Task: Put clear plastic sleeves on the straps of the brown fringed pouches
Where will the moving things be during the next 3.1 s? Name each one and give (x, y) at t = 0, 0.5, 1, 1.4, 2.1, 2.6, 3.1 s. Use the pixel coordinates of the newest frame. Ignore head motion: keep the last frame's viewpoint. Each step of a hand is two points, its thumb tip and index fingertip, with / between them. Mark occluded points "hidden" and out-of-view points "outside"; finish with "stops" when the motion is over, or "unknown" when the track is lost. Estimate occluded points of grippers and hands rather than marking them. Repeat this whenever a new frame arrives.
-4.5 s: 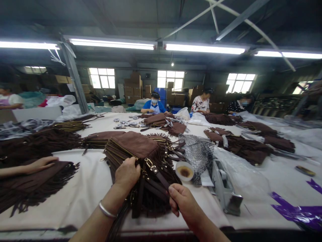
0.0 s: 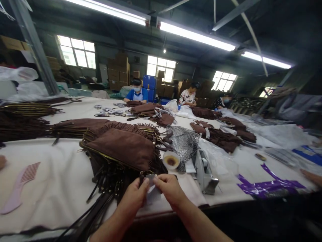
short clear plastic sleeve: (152, 191) (155, 204) (156, 205) (153, 204) (139, 190) (140, 188) (134, 179)
left hand: (150, 179)/(150, 185) (150, 177)/(143, 186) (148, 177)/(146, 186) (150, 178)/(148, 186) (137, 185)/(140, 187) (140, 177)/(142, 184) (136, 177)/(136, 187)
right hand: (152, 179)/(152, 186) (154, 196)/(155, 199) (156, 198)/(155, 202) (152, 195)/(152, 199) (142, 180)/(141, 190) (141, 179)/(141, 187) (139, 179)/(136, 180)

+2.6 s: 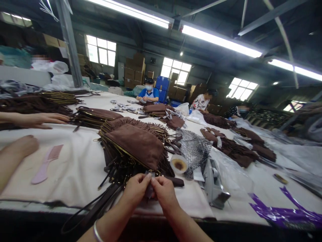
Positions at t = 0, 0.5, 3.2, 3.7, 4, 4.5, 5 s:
short clear plastic sleeve: (149, 185) (145, 175) (148, 178) (146, 179) (146, 180) (146, 182) (147, 183)
left hand: (152, 174)/(151, 181) (148, 174)/(146, 183) (148, 180)/(148, 184) (144, 184)/(145, 190) (142, 188)/(145, 190) (144, 187)/(145, 193) (149, 182)/(147, 193)
right hand: (152, 177)/(150, 184) (151, 176)/(147, 176) (218, 207)/(221, 213) (145, 177)/(147, 186) (146, 178)/(149, 186) (149, 183)/(149, 187) (147, 181)/(147, 188)

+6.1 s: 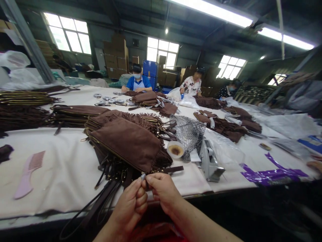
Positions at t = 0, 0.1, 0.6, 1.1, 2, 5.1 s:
short clear plastic sleeve: (143, 177) (142, 177) (143, 178) (146, 182) (148, 182) (111, 140)
left hand: (142, 178)/(144, 186) (142, 178)/(143, 186) (143, 180)/(143, 187) (145, 186)/(148, 195) (145, 182)/(148, 194) unknown
right hand: (146, 178)/(145, 184) (146, 179)/(145, 184) (144, 179)/(145, 183) (148, 180)/(148, 182) (151, 178)/(145, 187) (193, 167)/(188, 167)

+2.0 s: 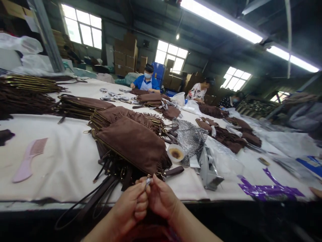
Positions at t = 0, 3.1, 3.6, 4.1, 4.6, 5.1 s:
brown fringed pouch with strap: (132, 143) hidden hidden hidden (129, 121) (131, 123)
short clear plastic sleeve: (148, 182) (117, 135) stops
long clear plastic sleeve: hidden hidden hidden (185, 175) (150, 193) (161, 202)
right hand: (153, 178)/(146, 185) (193, 173)/(188, 171) (202, 164)/(199, 166) (191, 175)/(187, 180) (164, 164)/(156, 173) (158, 184)/(160, 191)

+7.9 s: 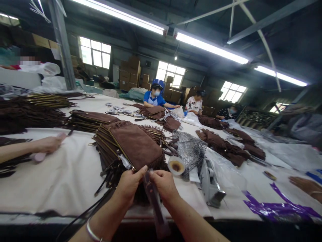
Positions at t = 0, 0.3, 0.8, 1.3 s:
long clear plastic sleeve: (155, 202) (146, 203) (143, 204) (142, 217)
left hand: (149, 167)/(149, 169) (142, 167)/(145, 175) (149, 195)/(149, 201) (147, 202)/(152, 211)
right hand: (149, 171)/(147, 180) (144, 172)/(142, 180) (144, 164)/(144, 171) (140, 171)/(136, 180)

